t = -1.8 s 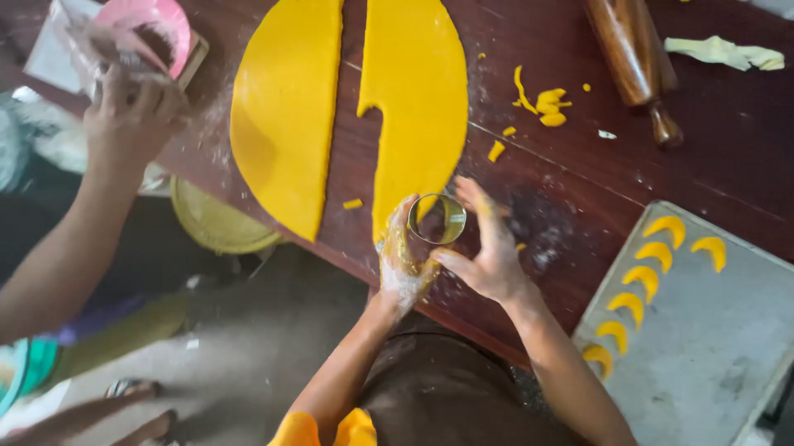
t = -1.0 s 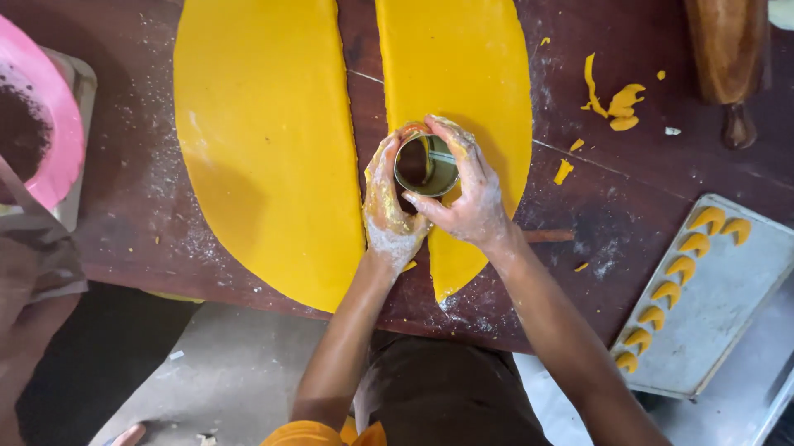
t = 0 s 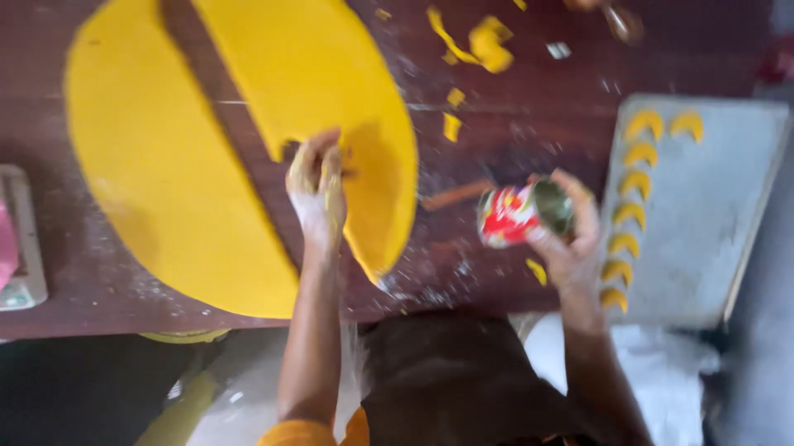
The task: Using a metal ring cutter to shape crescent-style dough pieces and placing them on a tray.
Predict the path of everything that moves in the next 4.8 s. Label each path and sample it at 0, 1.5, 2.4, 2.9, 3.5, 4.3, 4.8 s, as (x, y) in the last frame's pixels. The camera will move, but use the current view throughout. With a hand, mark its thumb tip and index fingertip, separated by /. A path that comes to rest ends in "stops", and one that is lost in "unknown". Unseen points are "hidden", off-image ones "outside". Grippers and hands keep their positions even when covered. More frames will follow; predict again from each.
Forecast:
red tin can cutter: (526, 213) (590, 253) (560, 257) (517, 234) (282, 186) (255, 159) (256, 154)
left hand: (332, 150)/(335, 137) (310, 271)/(307, 265) (465, 18)/outside (475, 50)/(459, 16) (333, 228)/(234, 197) (280, 172)/(213, 149) (275, 168)/(217, 147)
right hand: (529, 232)/(558, 179) (596, 267)/(630, 225) (592, 266)/(604, 222) (511, 243)/(552, 201) (279, 221)/(268, 144) (255, 189)/(232, 121) (250, 181)/(228, 115)

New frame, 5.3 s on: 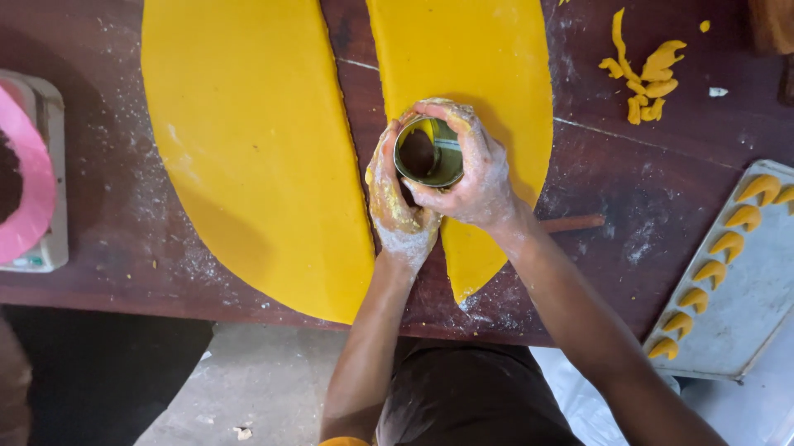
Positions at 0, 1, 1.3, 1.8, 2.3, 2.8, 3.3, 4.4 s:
red tin can cutter: (429, 152) (529, 265) (621, 303) (729, 308) (726, 310) (717, 304) (718, 304) (690, 300)
yellow dough crescent: (787, 195) (787, 195) (787, 195) (787, 195) (787, 195) (787, 195) (774, 216) (787, 217)
yellow dough crescent: hidden hidden hidden (698, 287) (764, 262) (764, 248) (771, 240) (771, 240)
left hand: (440, 173)/(391, 132) (575, 339)/(527, 258) (622, 336)/(601, 267) (727, 331)/(715, 288) (731, 332)/(714, 289) (726, 331)/(696, 285) (725, 330)/(701, 287) (698, 323)/(672, 281)
right hand: (408, 173)/(429, 110) (522, 255)/(560, 217) (618, 280)/(646, 270) (691, 285)/(701, 273) (778, 278)/outside (759, 256)/(777, 242) (768, 229)/(783, 207) (778, 227)/outside

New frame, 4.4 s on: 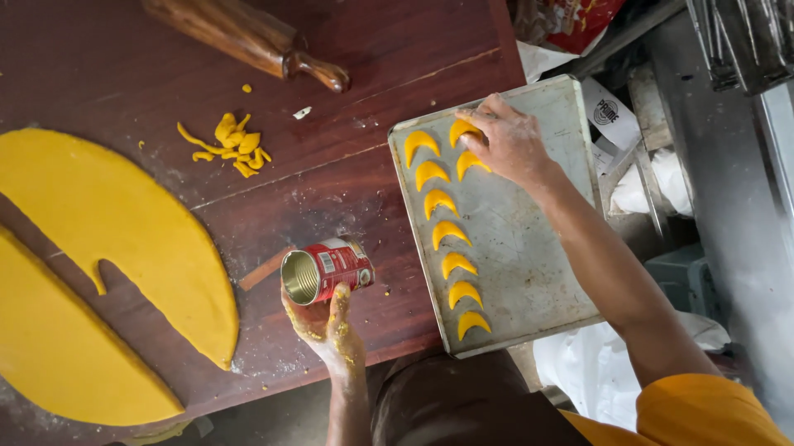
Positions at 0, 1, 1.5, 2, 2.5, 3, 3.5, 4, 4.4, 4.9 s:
red tin can cutter: (326, 271) (297, 282) (101, 325) (52, 280) (57, 269) (78, 267) (38, 360) (268, 321) (327, 309) (351, 307)
yellow dough crescent: hidden hidden hidden hidden hidden (79, 257) (60, 345) (296, 290) (431, 259) (498, 220)
left hand: (344, 288)/(291, 267) (331, 288)/(261, 273) (135, 323)/(47, 335) (82, 280)/(4, 286) (89, 272)/(18, 272) (115, 278)/(43, 271) (85, 367)/(2, 358) (274, 344)/(238, 316) (325, 336)/(299, 304) (350, 329)/(323, 300)
right hand: (465, 140)/(458, 113) (363, 246)/(354, 194) (122, 346)/(66, 300) (74, 303)/(24, 257) (70, 294)/(26, 249) (78, 291)/(49, 246) (184, 298)/(175, 257) (285, 310)/(292, 285) (435, 260)/(435, 245) (507, 230)/(515, 204)

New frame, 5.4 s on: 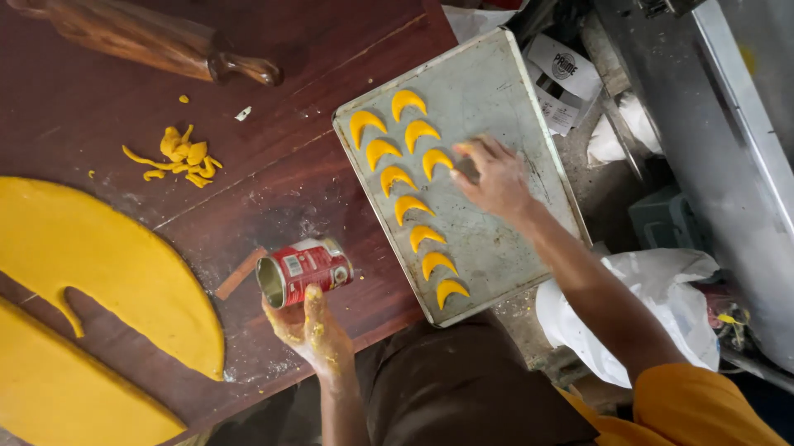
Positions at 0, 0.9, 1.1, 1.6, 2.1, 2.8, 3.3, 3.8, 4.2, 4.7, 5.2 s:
red tin can cutter: (304, 273) (308, 267) (282, 279) (184, 325) (141, 363) (246, 311) (253, 312) (219, 334) (213, 339) (143, 350) (39, 310)
yellow dough crescent: (419, 130) (419, 130) (419, 130) (419, 130) (419, 130) (419, 130) (419, 130) (411, 134) (388, 131) (432, 126) (432, 126)
yellow dough crescent: (434, 159) (434, 159) (434, 159) (434, 159) (434, 159) (416, 167) (413, 160) (437, 158) stops
left hand: (314, 288)/(272, 272) (324, 281)/(278, 265) (296, 291)/(253, 278) (202, 333)/(158, 331) (153, 375)/(116, 369) (262, 325)/(216, 311) (277, 321)/(223, 313) (248, 340)/(192, 339) (252, 336)/(188, 340) (175, 351)/(110, 361) (93, 310)/(5, 319)
right hand: (449, 174)/(451, 147) (458, 174)/(465, 169) (475, 166)/(474, 164) (284, 184)/(281, 173) (220, 183)/(222, 175) (422, 178)/(414, 156) (418, 170)/(413, 149) (419, 144)/(402, 123) (396, 138)/(381, 118) (207, 301)/(178, 264) (59, 334)/outside

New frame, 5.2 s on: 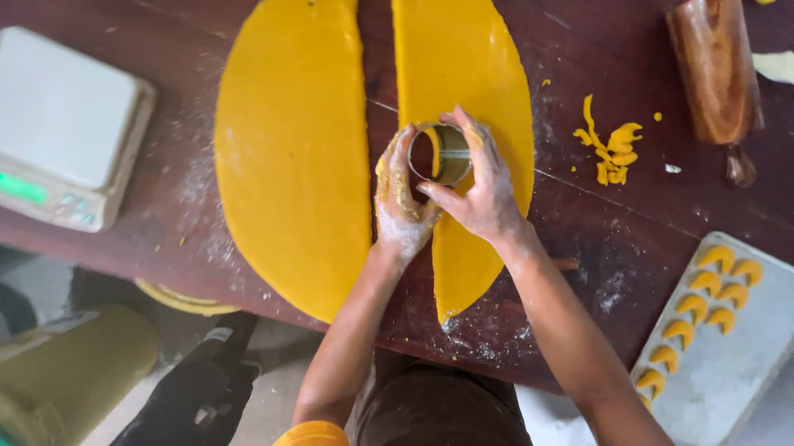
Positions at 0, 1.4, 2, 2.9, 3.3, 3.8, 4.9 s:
red tin can cutter: (439, 155) (433, 159) (462, 278) (682, 372) (689, 356) (680, 369) (510, 248)
yellow dough crescent: hidden (435, 150) (563, 256) (710, 377) (732, 382) (726, 375) (738, 384)
left hand: (438, 184)/(407, 132) (439, 178)/(411, 141) (471, 312)/(437, 255) (675, 384)/(669, 359) (680, 377)/(670, 349) (677, 389)/(666, 355) (504, 262)/(485, 233)
right hand: (423, 186)/(458, 112) (417, 169)/(448, 118) (478, 265)/(504, 242) (677, 364)/(691, 355) (713, 385)/(730, 373) (696, 372)/(711, 358) (484, 271)/(528, 205)

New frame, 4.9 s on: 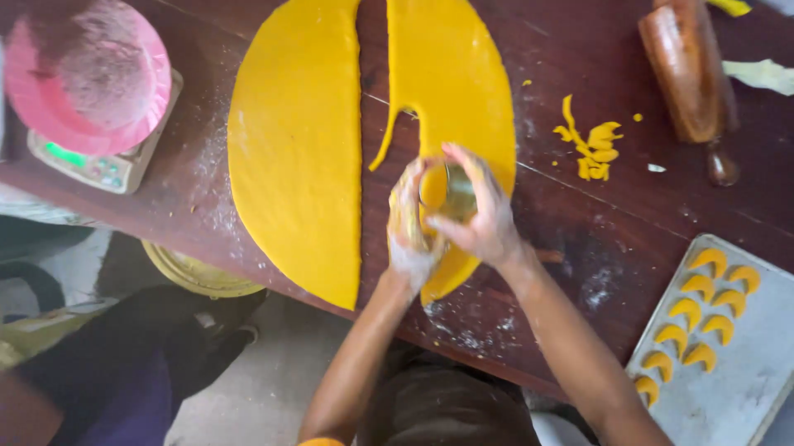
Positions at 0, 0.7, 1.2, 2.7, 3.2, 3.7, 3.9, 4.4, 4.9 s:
red tin can cutter: (447, 192) (416, 120) (416, 115) (604, 315) (674, 378) (648, 364) (636, 355) stops
yellow dough crescent: hidden hidden hidden (626, 297) (653, 364) (658, 391) (660, 392) (664, 393) hidden
left hand: (449, 213)/(419, 172) (421, 146)/(390, 98) (415, 141)/(391, 94) (596, 340)/(584, 290) (662, 392)/(657, 365) (638, 380)/(633, 354) (631, 373)/(621, 337) (636, 379)/(626, 346) (638, 385)/(619, 339)
right hand: (429, 218)/(455, 149) (400, 145)/(417, 82) (396, 138)/(416, 78) (585, 300)/(622, 288) (658, 371)/(658, 353) (668, 398)/(676, 387) (666, 404)/(681, 388) (657, 400)/(673, 385) (628, 378)/(639, 362)

